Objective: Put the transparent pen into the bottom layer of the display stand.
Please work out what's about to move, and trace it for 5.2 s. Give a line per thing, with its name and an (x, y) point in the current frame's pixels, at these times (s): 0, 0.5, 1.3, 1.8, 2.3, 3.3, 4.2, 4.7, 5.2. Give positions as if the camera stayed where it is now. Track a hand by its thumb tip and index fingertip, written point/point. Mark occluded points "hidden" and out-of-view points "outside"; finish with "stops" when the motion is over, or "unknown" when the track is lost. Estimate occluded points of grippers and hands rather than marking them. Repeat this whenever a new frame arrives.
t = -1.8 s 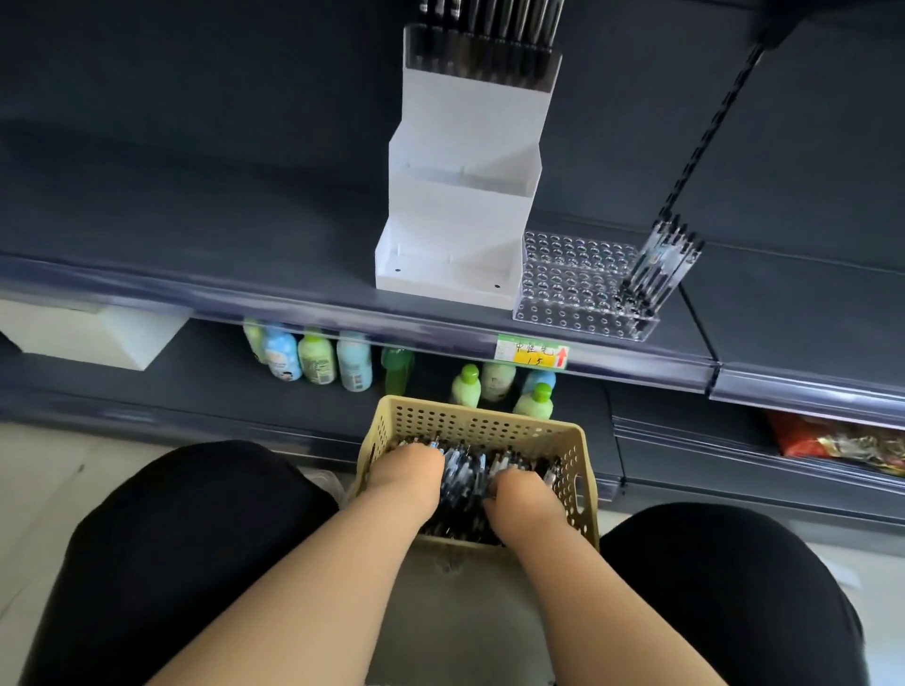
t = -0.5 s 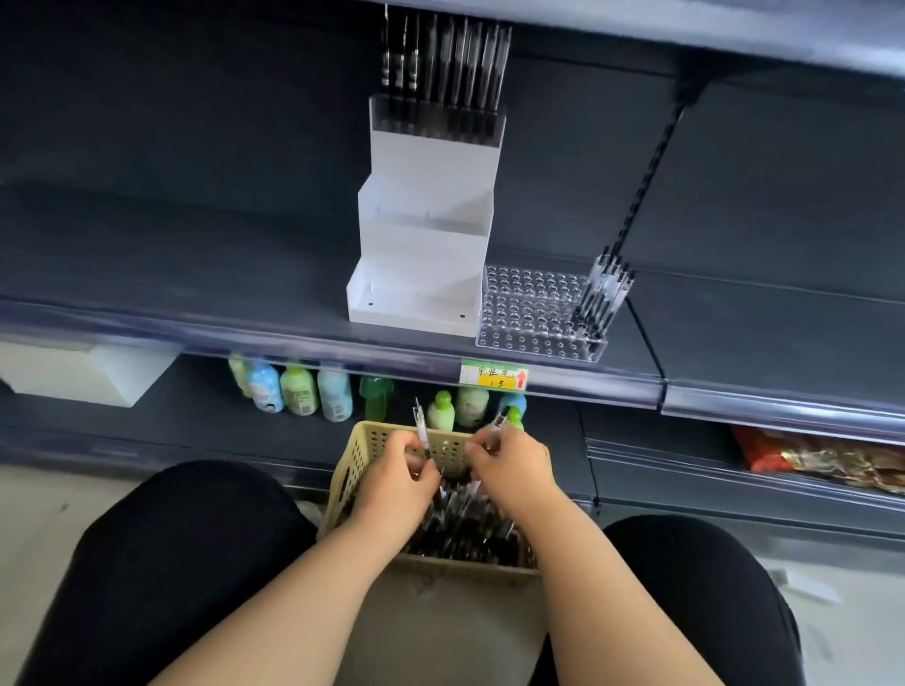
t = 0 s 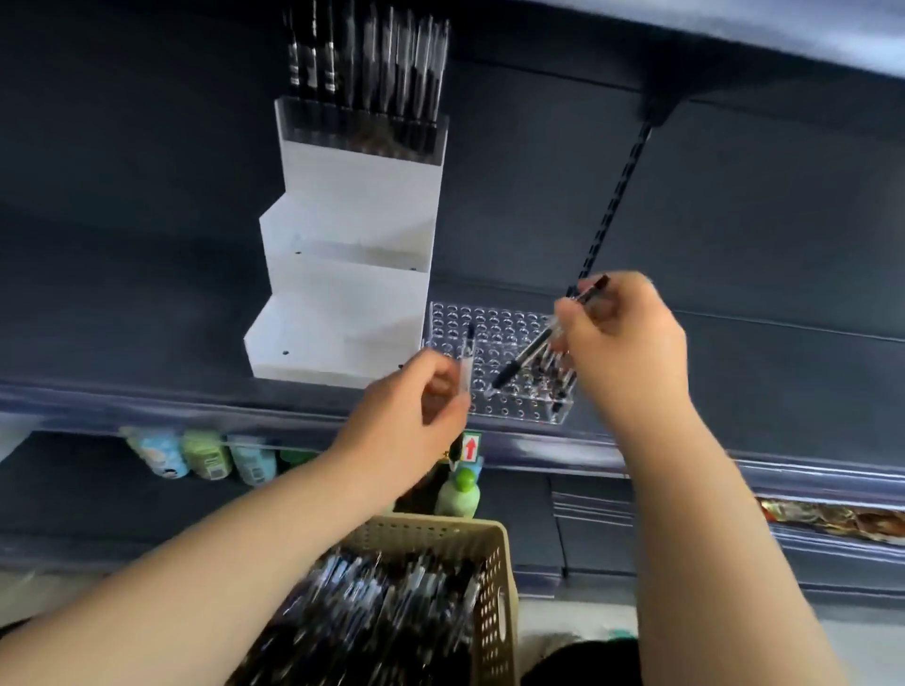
transparent pen with black grip: (465, 371) (494, 292) (490, 309) (502, 317) (566, 337) (556, 359) hidden hidden hidden
transparent pen with black grip: (549, 335) (573, 315) (557, 333) (556, 338) hidden hidden hidden hidden hidden
left hand: (473, 399)/(470, 380) (501, 304)/(499, 290) (497, 316)/(495, 305) (506, 328)/(506, 312) (565, 348)/(568, 332) (552, 372)/(546, 353) (290, 609)/(312, 586) (292, 606)/(320, 575) (298, 602)/(317, 583)
right hand: (561, 292)/(576, 300) (582, 276)/(593, 275) (584, 299)/(571, 297) (584, 300)/(566, 294) (614, 292)/(602, 281) (610, 282)/(596, 277) (413, 643)/(413, 624) (403, 599)/(415, 583) (387, 599)/(394, 598)

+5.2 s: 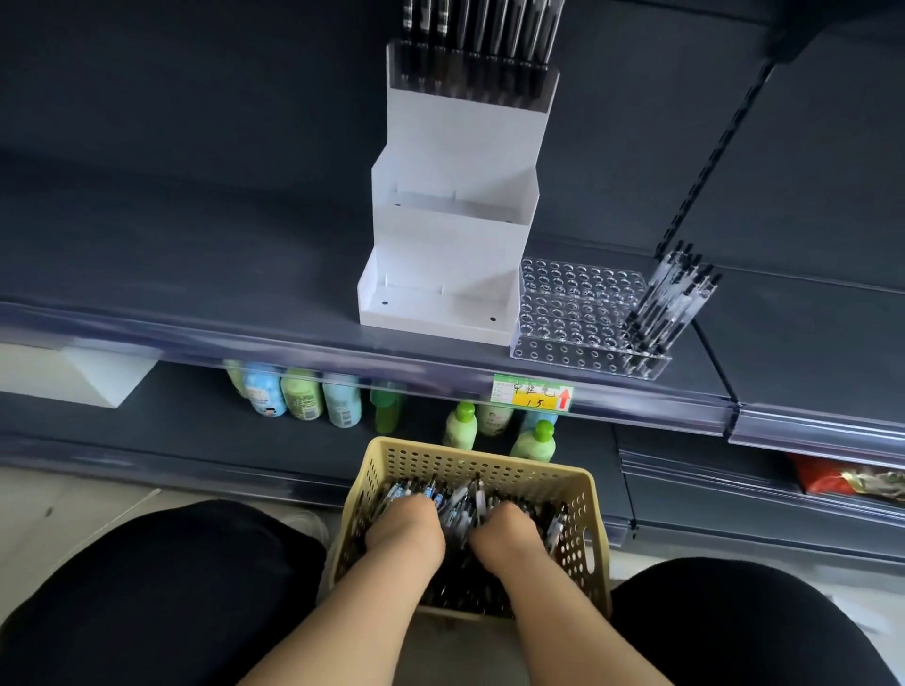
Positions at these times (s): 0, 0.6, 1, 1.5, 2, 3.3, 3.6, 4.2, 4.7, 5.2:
transparent pen with black grip: hidden (475, 467) (530, 376) (624, 200) (593, 203) (660, 253) (647, 273) (636, 282) stops
transparent pen with black grip: (481, 505) (512, 487) (598, 388) (670, 237) (643, 271) hidden hidden hidden hidden hidden
left hand: (400, 528)/(411, 514) (469, 512)/(463, 496) (530, 424)/(525, 415) (622, 259)/(623, 239) (605, 252)/(600, 236) (645, 290)/(648, 271) (638, 307)/(643, 296) (634, 306)/(634, 301) (637, 303)/(630, 300) (634, 305)/(623, 293)
right hand: (477, 533)/(481, 533) (498, 509)/(508, 478) (606, 376)/(622, 370) (690, 192)/(695, 184) (661, 223)/(668, 218) (710, 226)/(683, 215) (734, 223)/(703, 212) (748, 219)/(720, 209) (731, 222)/(705, 216) (725, 216)/(698, 209)

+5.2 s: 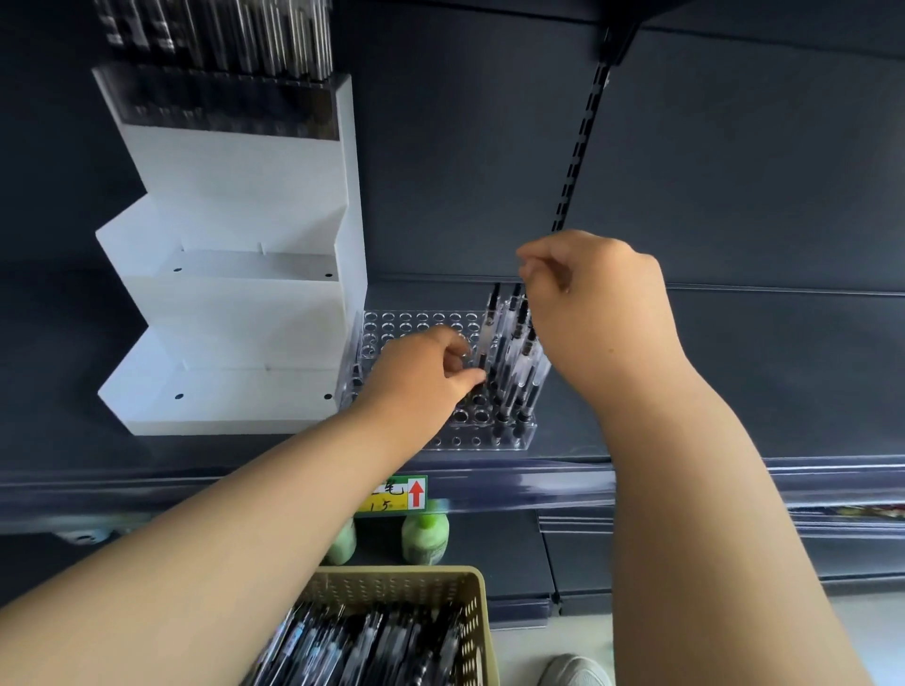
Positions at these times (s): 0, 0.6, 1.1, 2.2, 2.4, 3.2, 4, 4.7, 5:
transparent pen with blue label: hidden hidden hidden (292, 646) (277, 639) (228, 582) (407, 298) (424, 346) (423, 336)
transparent pen with black grip: hidden hidden hidden hidden hidden (311, 585) (498, 288) (485, 335) (478, 348)
left hand: (482, 364)/(471, 349) (200, 685)/(217, 655) outside (275, 683)/(280, 682) (260, 680)/(261, 680) (246, 607)/(237, 591) (420, 303)/(423, 286) (434, 360)/(435, 344) (431, 351)/(434, 335)
right hand: (541, 256)/(515, 248) (340, 640)/(334, 622) outside outside outside (271, 615)/(296, 601) (526, 233)/(502, 265) (490, 294)/(490, 288) (488, 309)/(488, 290)

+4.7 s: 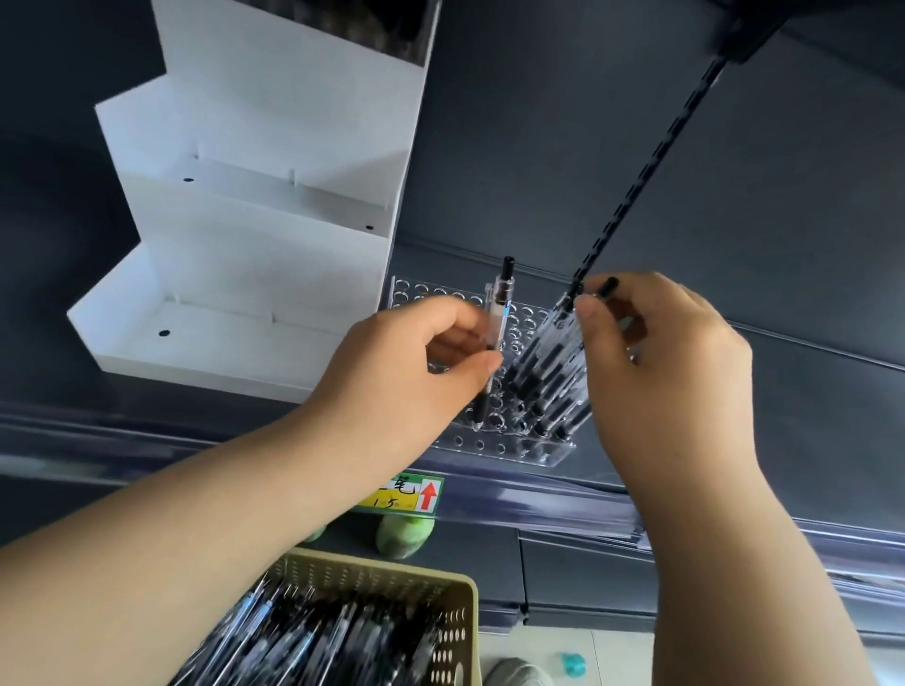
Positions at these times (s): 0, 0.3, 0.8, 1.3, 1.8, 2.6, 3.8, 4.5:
transparent pen with blue label: (495, 339) (498, 328) (505, 338) (575, 343) (567, 377) hidden hidden hidden
transparent pen with black grip: (564, 341) (549, 353) hidden hidden hidden hidden hidden hidden
left hand: (502, 359)/(510, 340) (505, 348)/(512, 330) (508, 356)/(519, 332) (567, 365)/(569, 337) (558, 400)/(556, 385) (379, 453)/(397, 404) (189, 633)/(212, 597) (193, 657)/(198, 643)
right hand: (586, 295)/(580, 287) (574, 311)/(575, 288) (588, 315)/(571, 300) (622, 307)/(599, 285) (626, 296)/(602, 272) (466, 442)/(456, 404) (253, 640)/(236, 652) (281, 625)/(286, 627)

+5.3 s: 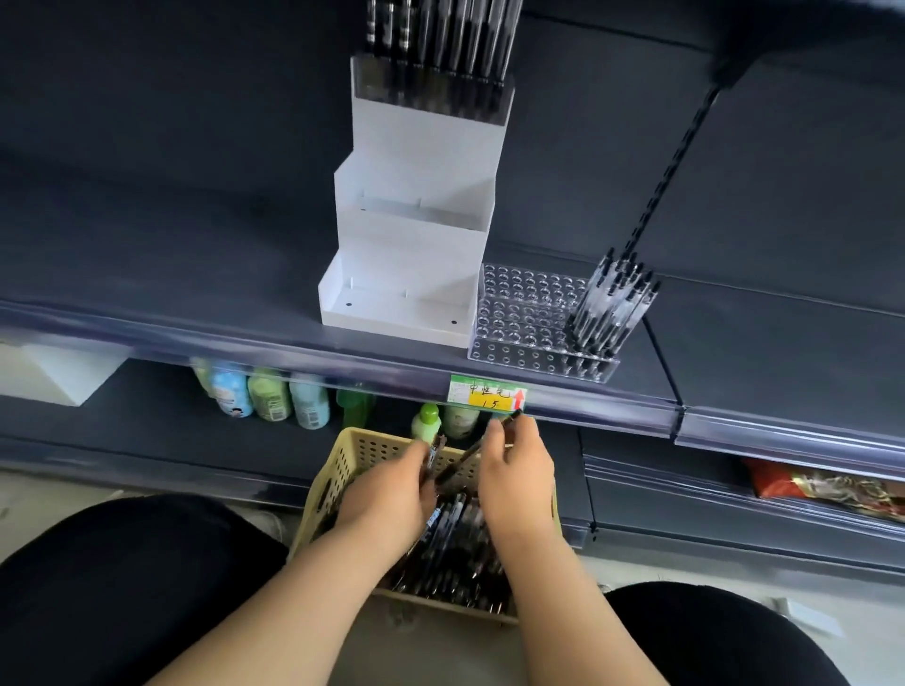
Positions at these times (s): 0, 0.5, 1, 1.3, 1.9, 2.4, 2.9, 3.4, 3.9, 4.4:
transparent pen with black grip: (428, 467) (531, 299) (540, 215) (537, 214) (535, 222) (529, 223) (567, 245) (580, 280) (579, 283) hidden
transparent pen with black grip: (477, 447) (652, 206) (592, 244) (583, 260) (557, 273) (567, 274) hidden hidden hidden hidden
left hand: (432, 471)/(429, 450) (545, 295)/(541, 296) (547, 214)/(544, 187) (542, 209)/(542, 186) (539, 219)/(538, 199) (536, 219)/(534, 201) (570, 249)/(575, 222) (578, 283)/(586, 265) (578, 291)/(579, 280) (531, 310)/(535, 292)
right hand: (492, 419)/(489, 436) (682, 190)/(697, 178) (613, 216)/(608, 205) (597, 232)/(591, 222) (577, 233)/(551, 220) (598, 233)/(569, 233) (606, 229)/(576, 239) (623, 225)/(587, 226) (632, 224)/(595, 222) (585, 288)/(551, 283)

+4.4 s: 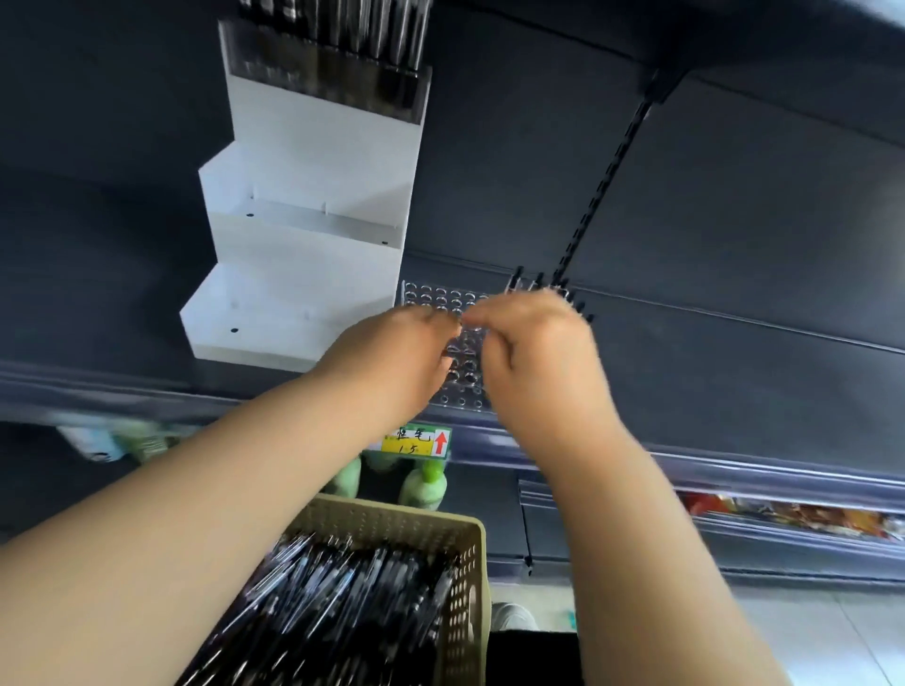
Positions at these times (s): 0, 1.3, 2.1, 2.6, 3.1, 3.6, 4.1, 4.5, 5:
transparent pen with black grip: hidden hidden hidden (277, 558) (378, 353) (471, 287) (475, 288) (485, 289) (505, 324)
transparent pen with black grip: hidden hidden (303, 592) (316, 555) (472, 352) (528, 297) (520, 308) hidden hidden
left hand: (448, 347)/(453, 324) (236, 581)/(243, 565) (225, 607)/(235, 571) (257, 558)/(252, 559) (381, 371)/(385, 357) (478, 284)/(477, 271) (484, 284)/(483, 269) (492, 285)/(490, 271) (509, 325)/(509, 313)
right hand: (505, 331)/(466, 321) (300, 607)/(317, 601) (287, 630)/(287, 635) (289, 586)/(317, 565) (473, 335)/(499, 309) (538, 266)/(542, 264) (519, 278)/(528, 278) (526, 280)/(511, 272) (531, 274)/(518, 264)

